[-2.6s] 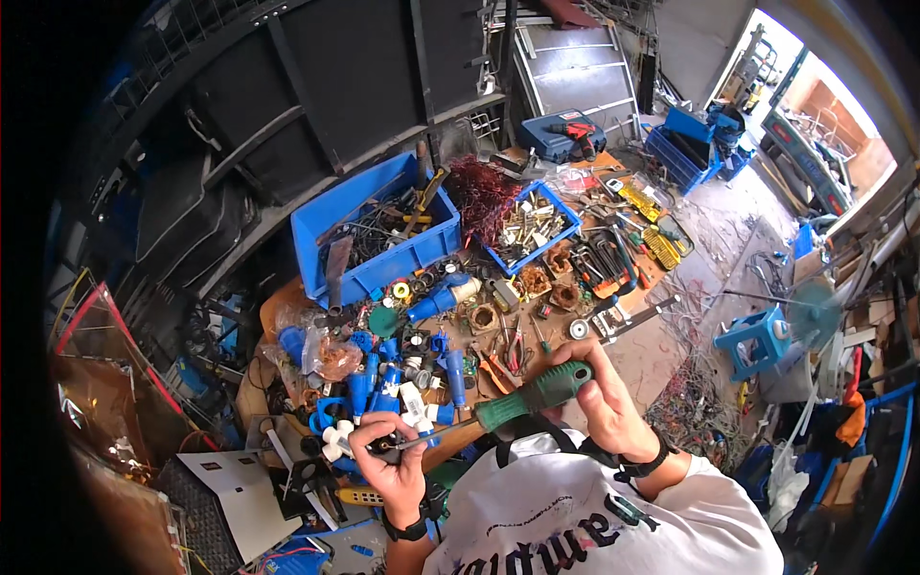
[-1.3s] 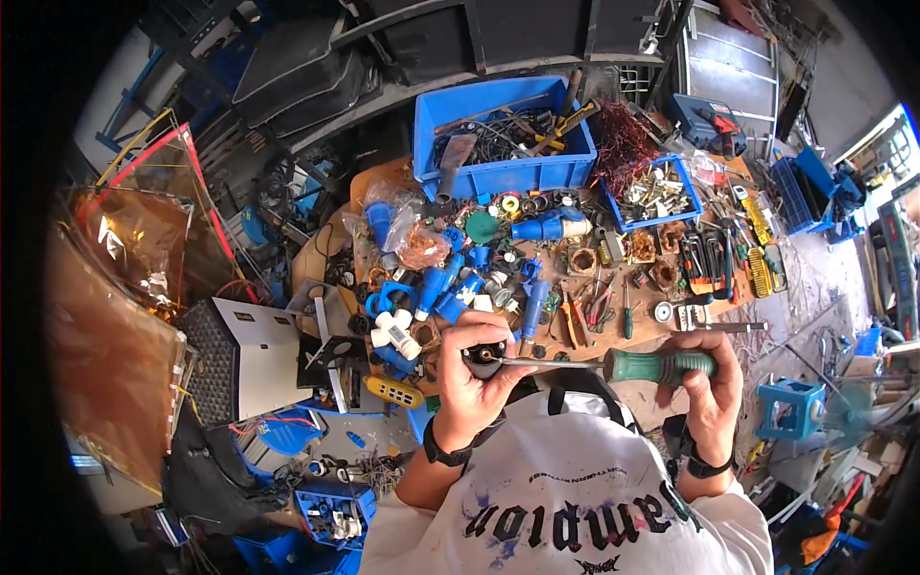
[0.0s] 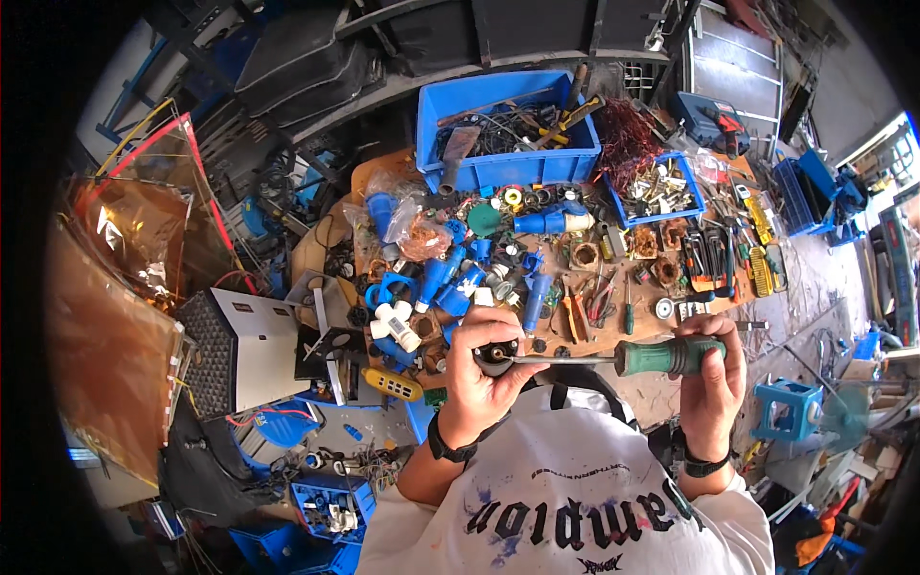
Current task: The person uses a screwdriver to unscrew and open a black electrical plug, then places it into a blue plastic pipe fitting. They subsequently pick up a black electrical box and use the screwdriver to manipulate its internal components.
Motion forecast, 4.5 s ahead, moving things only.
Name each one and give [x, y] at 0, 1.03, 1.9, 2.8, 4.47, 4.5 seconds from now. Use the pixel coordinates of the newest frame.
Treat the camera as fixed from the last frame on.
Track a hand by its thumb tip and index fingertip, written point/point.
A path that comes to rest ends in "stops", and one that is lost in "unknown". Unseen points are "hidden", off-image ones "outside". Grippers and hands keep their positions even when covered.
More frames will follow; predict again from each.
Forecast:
green-handled screwdriver: [635, 358] [617, 360] [629, 381] [625, 367] [813, 317] [813, 316]
black round plug insert: [496, 356] [486, 355] [492, 368] [487, 360] [622, 198] [619, 203]
left hand: [553, 368]/[511, 329] [539, 361]/[498, 332] [544, 378]/[502, 344] [537, 365]/[499, 338] [631, 207]/[619, 192] [628, 210]/[616, 194]
right hand: [719, 353]/[707, 335] [688, 383]/[684, 328] [703, 399]/[702, 361] [669, 399]/[682, 374] [830, 341]/[827, 338] [830, 339]/[827, 335]

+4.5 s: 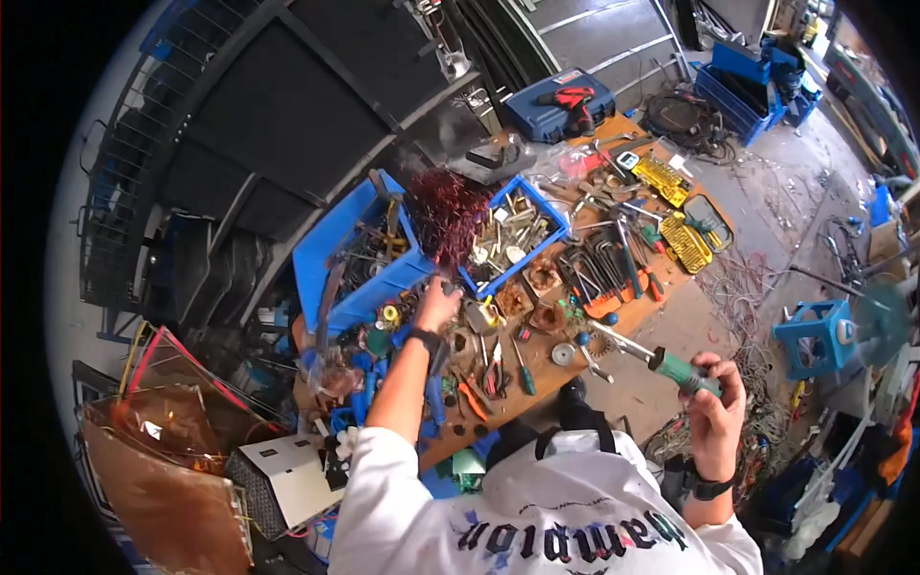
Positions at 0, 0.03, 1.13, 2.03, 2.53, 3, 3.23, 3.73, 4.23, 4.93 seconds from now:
green-handled screwdriver: [667, 364] [665, 363] [619, 347] [587, 358] [486, 398] [515, 431] [536, 425] [508, 391] [516, 397] [501, 421]
black round plug insert: [448, 287] [448, 293] [430, 336] [392, 399] [420, 463] [417, 447] [415, 438] [412, 417] hidden hidden
slim blue industrial connector: [434, 400] [434, 400] [434, 400] [434, 400] [434, 400] [434, 400] [440, 388] [402, 394] [429, 394] [431, 401]
left hand: [460, 291]/[447, 281] [458, 296]/[443, 285] [438, 341]/[426, 321] [383, 387]/[381, 377] [411, 450]/[416, 450] [451, 410]/[437, 408] [460, 402]/[443, 400] [425, 409]/[409, 400] [454, 407]/[447, 408] [398, 403]/[387, 397]
right hand: [705, 394]/[715, 376] [704, 392]/[713, 373] [667, 368]/[673, 348] [635, 370]/[634, 350] [512, 409]/[509, 397] [527, 455]/[524, 439] [550, 449]/[548, 436] [532, 407]/[521, 398] [535, 410]/[530, 404] [513, 441]/[511, 432]

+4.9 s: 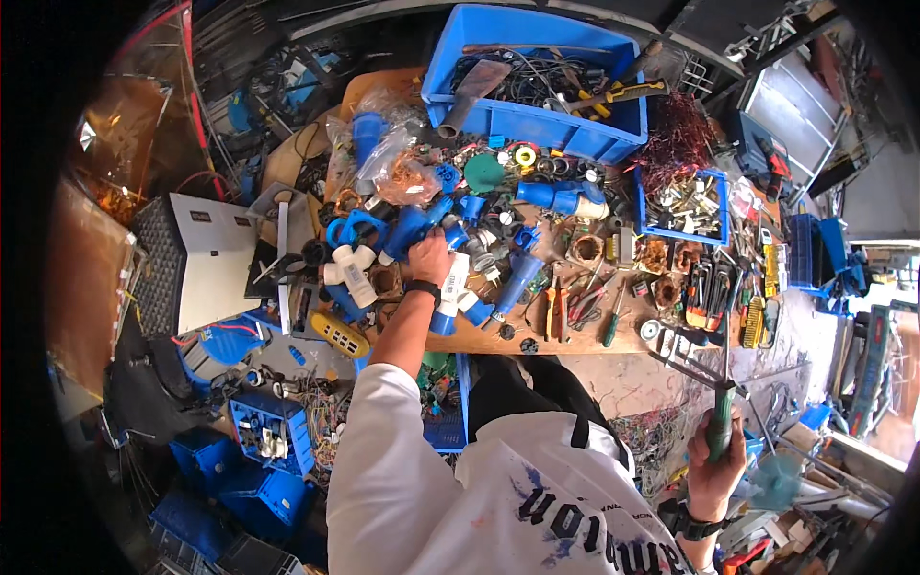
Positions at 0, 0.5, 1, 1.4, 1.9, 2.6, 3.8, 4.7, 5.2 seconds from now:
green-handled screwdriver: [723, 397] [718, 394] [724, 369] [719, 375] [699, 378] [729, 423] [755, 393] [730, 349] [716, 340]
black round plug insert: hidden [437, 261] [446, 347] [537, 394] [544, 398] [558, 403] [550, 411] [540, 331] [555, 352]
large blue socket housing with hinged lid: [444, 240] [459, 245] [486, 296] [591, 353] [618, 373] [666, 406] [633, 431] [625, 397] [656, 426]
left hand: [447, 251]/[440, 236] [467, 260]/[450, 223] [433, 285]/[440, 286] [522, 335]/[543, 334] [561, 348]/[573, 333] [568, 330]/[587, 349] [571, 359]/[583, 377] [570, 318]/[555, 334] [573, 356]/[529, 316]
right hand: [742, 424]/[729, 412] [740, 423]/[726, 411] [706, 421]/[702, 386] [673, 416]/[678, 368] [638, 418]/[661, 381] [669, 460]/[731, 398] [708, 432]/[719, 395] [711, 382]/[715, 356] [698, 373]/[703, 364]

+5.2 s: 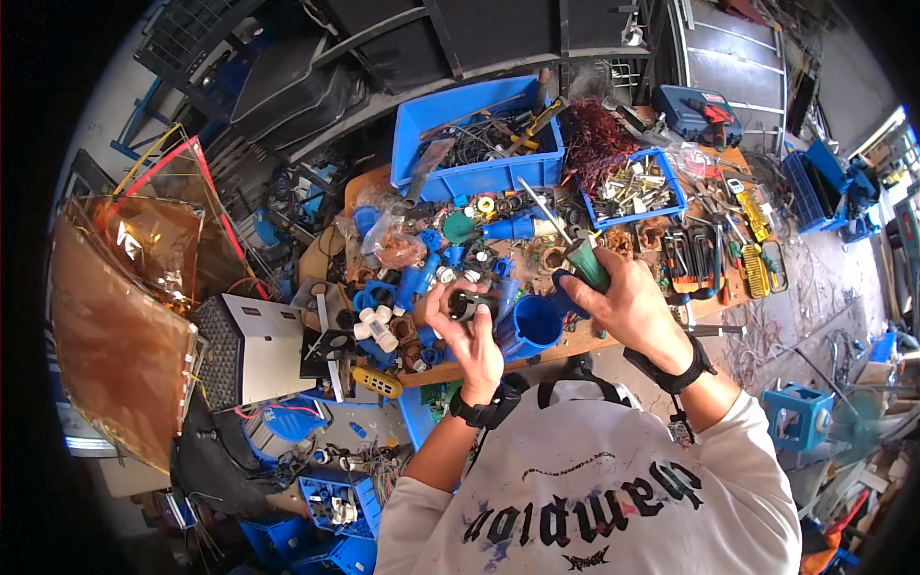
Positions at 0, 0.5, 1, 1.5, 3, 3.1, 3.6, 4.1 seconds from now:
green-handled screwdriver: [581, 254] [566, 264] [556, 269] [547, 273] [539, 278] [540, 277] [526, 305] [556, 279]
black round plug insert: [467, 305] [496, 323] [513, 314] [517, 321] [510, 347] [506, 347] hidden hidden
large blue socket housing with hinged lid: [530, 325] [534, 322] [534, 325] [529, 330] [513, 342] [512, 340] [500, 328] [380, 382]
left hand: [483, 306]/[440, 283] [536, 336]/[472, 301] [545, 334]/[501, 292] [548, 352]/[501, 297] [540, 353]/[493, 315] [549, 362]/[488, 311] [535, 339]/[486, 301] [380, 375]/[383, 366]
right hand: [567, 282]/[591, 282] [559, 291]/[583, 284] [552, 299]/[576, 287] [548, 304]/[566, 284] [540, 310]/[559, 291] [538, 309]/[560, 289] [519, 350]/[537, 303] [550, 299]/[555, 298]

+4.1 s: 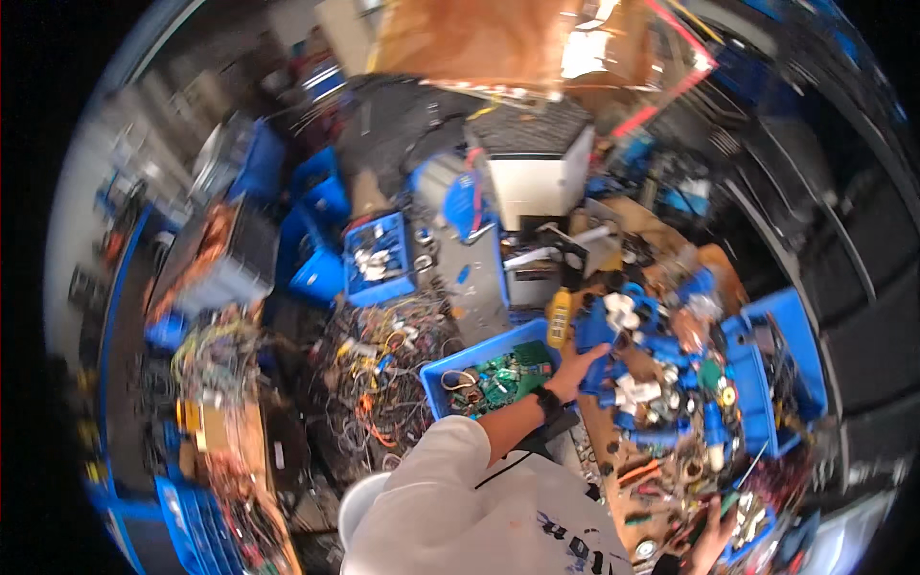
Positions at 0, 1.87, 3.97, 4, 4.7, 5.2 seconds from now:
green-handled screwdriver: [730, 499] [657, 412] [667, 467] [667, 466] [562, 419] [374, 296]
left hand: [607, 348]/[605, 343] [428, 433]/[433, 433] [423, 512]/[426, 511] [420, 513]/[423, 511] [344, 447]/[347, 448] [319, 414]/[322, 415]
right hand: [717, 499]/[712, 500] [643, 424]/[644, 416] [661, 473]/[658, 473] [659, 473]/[656, 473] [552, 423]/[557, 425] [367, 303]/[377, 308]

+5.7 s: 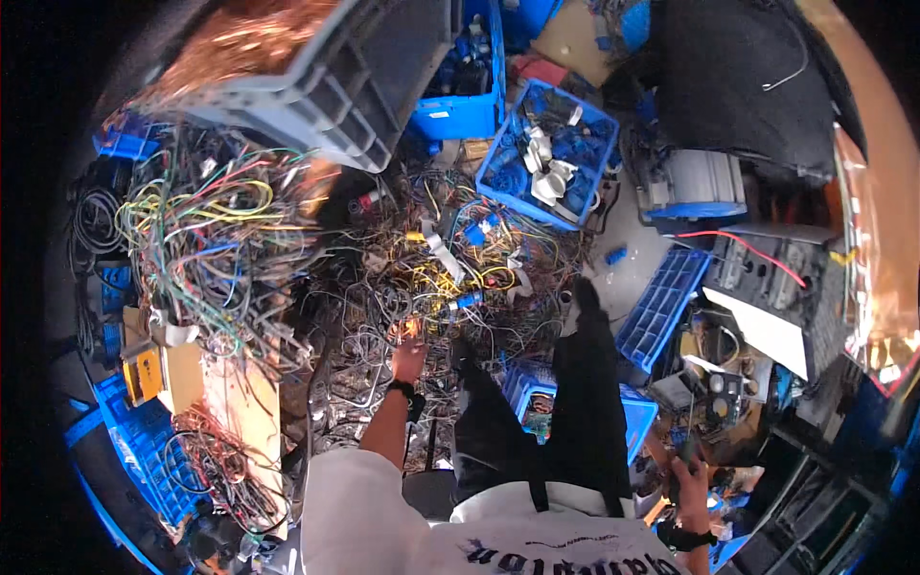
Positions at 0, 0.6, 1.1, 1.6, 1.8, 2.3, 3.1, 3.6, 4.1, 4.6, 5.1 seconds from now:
blue industrial plug with white label: [482, 229] [482, 229] [485, 236] [473, 72] hidden hidden hidden hidden hidden hidden hidden
blue three-pin plug with grey end: [466, 300] [466, 300] [466, 300] [466, 300] [466, 300] [466, 300] [440, 290] [443, 294] [411, 299] [396, 303] [397, 305]
left hand: [422, 339]/[417, 335] [478, 251]/[464, 239] [488, 249]/[472, 239] [456, 168]/[442, 170] [460, 272]/[446, 269] [459, 316]/[456, 307] [459, 303]/[449, 295] [458, 305]/[438, 286] [426, 305]/[411, 302] [387, 312]/[397, 303] [388, 314]/[401, 305]
right hand: [676, 454]/[675, 448] [670, 344]/[670, 344] [658, 339]/[658, 339] [659, 325]/[658, 323] [657, 332]/[657, 329] [651, 336]/[652, 335] [518, 260]/[518, 256] stops

